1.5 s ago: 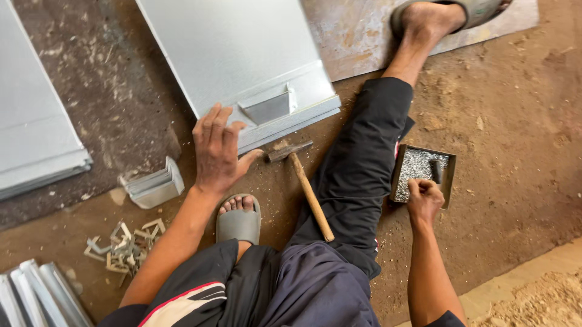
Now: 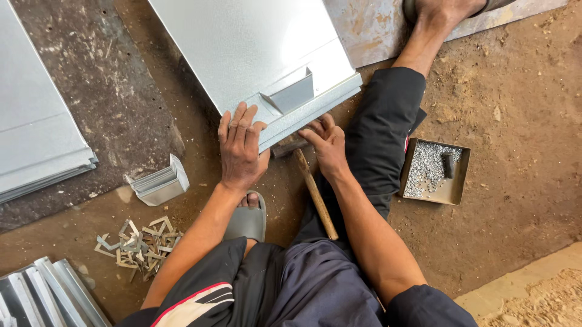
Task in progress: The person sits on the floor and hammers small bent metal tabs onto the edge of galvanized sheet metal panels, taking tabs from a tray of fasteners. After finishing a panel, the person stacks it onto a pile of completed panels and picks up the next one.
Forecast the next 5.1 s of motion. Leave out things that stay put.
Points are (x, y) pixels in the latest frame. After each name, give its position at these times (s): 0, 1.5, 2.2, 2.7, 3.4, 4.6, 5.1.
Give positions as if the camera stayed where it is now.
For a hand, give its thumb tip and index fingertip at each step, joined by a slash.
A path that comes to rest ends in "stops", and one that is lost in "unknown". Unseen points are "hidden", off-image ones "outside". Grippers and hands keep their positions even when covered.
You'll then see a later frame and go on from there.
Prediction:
wooden-handled hammer: (309, 182) (315, 150) (321, 138) (337, 171) (317, 159) (311, 185) (311, 185)
galvanized sheet metal panel: (250, 50) (262, 51) (258, 44) (267, 49) (263, 45) (256, 63) (252, 60)
left hand: (267, 139)/(264, 124) (290, 90)/(291, 86) (289, 92)/(289, 86) (288, 90)/(288, 84) (292, 91)/(288, 83) (285, 92)/(281, 78) (273, 121)/(263, 106)
right hand: (304, 132)/(308, 113) (316, 164)/(324, 176) (327, 169)/(321, 184) (316, 170)/(315, 181) (313, 167)/(316, 180) (423, 178)/(434, 172) (445, 180)/(442, 182)

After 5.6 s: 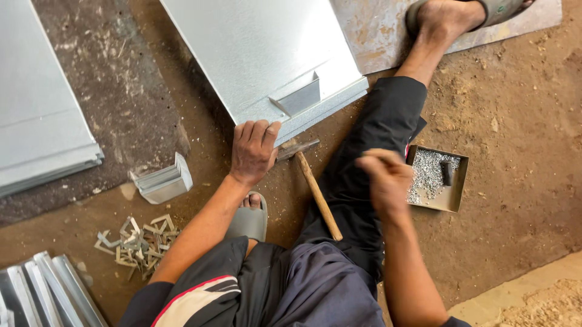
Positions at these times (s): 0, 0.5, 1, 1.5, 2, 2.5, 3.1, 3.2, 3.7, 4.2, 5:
wooden-handled hammer: (313, 185) (313, 185) (333, 196) (313, 148) (316, 156) (309, 142) (304, 139) (318, 150) (327, 166) (329, 192) (305, 161)
galvanized sheet metal panel: (264, 50) (282, 44) (266, 56) (269, 59) (273, 63) (271, 53) (267, 45) (276, 61) (274, 53) (266, 48) outside
left hand: (275, 147)/(278, 124) (265, 133)/(263, 100) (275, 148)/(281, 126) (279, 151)/(282, 128) (279, 151)/(282, 128) (277, 149)/(281, 126) (275, 148)/(281, 127) (276, 146)/(281, 126) (276, 147)/(281, 126) (305, 123)/(299, 94) outside
right hand: (367, 165)/(369, 159) (287, 123)/(286, 116) (332, 214)/(339, 211) (324, 170)/(329, 183) (319, 167)/(321, 175) (326, 175)/(322, 188) (316, 167)/(319, 180) (322, 167)/(319, 180) (314, 175)/(320, 183) (322, 211)/(336, 223) (304, 178)/(314, 187)

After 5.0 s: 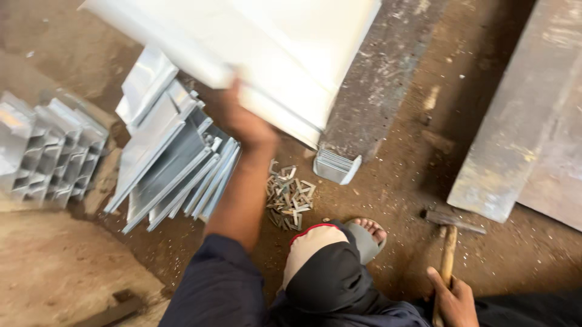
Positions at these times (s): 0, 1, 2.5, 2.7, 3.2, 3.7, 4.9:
wooden-handled hammer: (447, 259) (450, 262) (449, 267) (449, 269) (444, 280) (444, 280) (445, 274)
galvanized sheet metal panel: (255, 50) (151, 156) (151, 156) (151, 156) (151, 156) (151, 156) hidden
galvanized sheet metal panel: (339, 83) (339, 83) outside (361, 17) (519, 150) stops
bent metal handle tab: hidden hidden hidden hidden hidden (339, 172) (469, 184)
left hand: (235, 83)/(220, 53) (179, 165)/(157, 162) (328, 9)/(331, 4) (355, 38)/(346, 17) (413, 188)/(416, 182) (359, 184)/(357, 173) (455, 184)/(454, 179)
right hand: (430, 270)/(430, 286) (437, 275)/(433, 284) (432, 275)/(430, 289) (448, 274)/(465, 274) (504, 253)/(496, 249) (483, 269)/(483, 267) (429, 262)/(446, 267)

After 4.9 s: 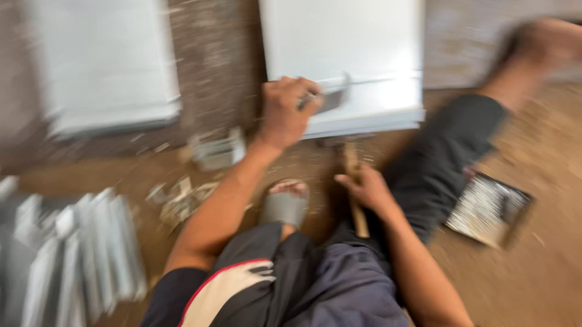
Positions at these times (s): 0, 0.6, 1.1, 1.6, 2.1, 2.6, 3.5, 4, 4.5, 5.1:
wooden-handled hammer: (354, 180) (363, 185) (363, 185) (363, 185) (363, 185) (363, 185) (391, 168) (383, 156) (403, 165) (416, 184)
galvanized sheet metal panel: (344, 50) (344, 50) (344, 50) (344, 50) (338, 51) (364, 51) (340, 52) (338, 62) (335, 66) (335, 68)
bent metal handle tab: (326, 98) (349, 102) (346, 100) (352, 99) (347, 99) (361, 79) (347, 107) stops
left hand: (317, 104)/(313, 101) (342, 101)/(344, 99) (355, 146)/(355, 138) (356, 144)/(365, 95) (334, 115)/(355, 91) (337, 126)/(356, 67) (347, 136)/(352, 97) (362, 139)/(352, 97) stops
right hand: (340, 175)/(354, 170) (465, 219)/(471, 216) (487, 218)/(476, 226) (374, 151)/(371, 153) (357, 143)/(357, 139) (366, 120)/(368, 120) (389, 196)/(386, 211) (384, 183)/(380, 201) (397, 188)/(379, 208) (387, 189)/(376, 201)

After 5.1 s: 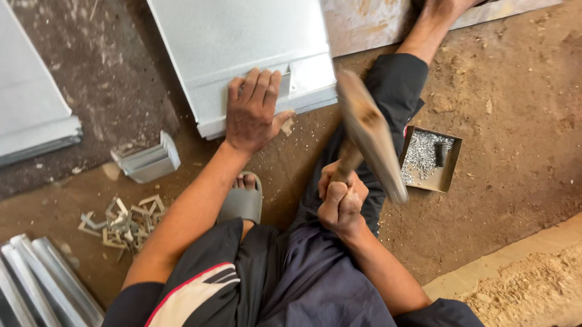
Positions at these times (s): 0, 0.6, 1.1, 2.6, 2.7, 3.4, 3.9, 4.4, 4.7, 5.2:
wooden-handled hammer: (353, 153) (328, 128) (363, 138) (311, 169) (305, 168) (307, 172) (307, 172) (307, 172) (307, 172) (323, 176)
galvanized sheet metal panel: (244, 45) (240, 31) (243, 40) (240, 28) (237, 26) (234, 22) (238, 28) (229, 28) (236, 23) (225, 28)
bent metal handle tab: (271, 86) (274, 82) (274, 84) (267, 86) (267, 85) (268, 83) (265, 82) (261, 87) (257, 50) (260, 90)
left hand: (293, 116)/(276, 72) (293, 114)/(276, 70) (292, 117)/(277, 72) (272, 121)/(264, 74) (266, 118)/(266, 74) (270, 119)/(267, 73) (276, 117)/(272, 72) (261, 108)/(273, 71) (266, 107)/(258, 36) (263, 120)/(273, 81)
right hand: (328, 163)/(321, 176) (329, 162)/(322, 176) (333, 162)/(325, 174) (301, 184)/(318, 191) (312, 175)/(326, 163) (415, 160)/(418, 158) (428, 153)/(422, 152) (295, 131)/(295, 128) (291, 92)/(293, 86) (317, 190)/(324, 187)

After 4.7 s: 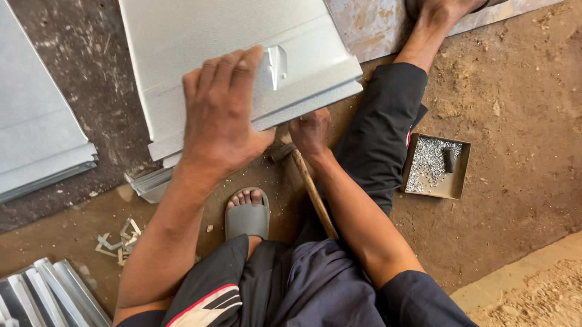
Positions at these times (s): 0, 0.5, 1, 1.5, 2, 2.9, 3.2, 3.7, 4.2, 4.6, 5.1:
wooden-handled hammer: (308, 186) (326, 189) (319, 142) (330, 152) (307, 132) (303, 129) (299, 133) (337, 149) (316, 123) (305, 172) (308, 183)
galvanized sheet metal panel: (232, 50) (225, 54) (230, 60) (231, 64) (225, 52) (222, 46) (223, 45) (229, 59) (224, 41) (238, 35) (221, 34)
bent metal handle tab: (253, 73) (262, 108) (263, 111) (263, 112) (260, 111) (259, 109) (259, 111) (261, 110) (260, 110) (263, 96) (251, 105)
left hand: (266, 125)/(253, 60) (267, 136)/(272, 99) (265, 133)/(273, 99) (268, 134)/(274, 99) (265, 127)/(272, 97) (267, 125)/(271, 97) (266, 126)/(271, 95) (270, 126)/(273, 96) (266, 127)/(272, 96) (273, 112)/(276, 78) (166, 105)/(192, 122)
right hand: (292, 108)/(293, 102) (323, 202)/(330, 199) (326, 159)/(329, 179) (329, 161)/(327, 176) (320, 158)/(324, 174) (316, 154)/(317, 168) (317, 157)/(316, 167) (334, 164)/(331, 180) (327, 148)/(328, 167) (301, 180)/(314, 190) (420, 158)/(421, 166)

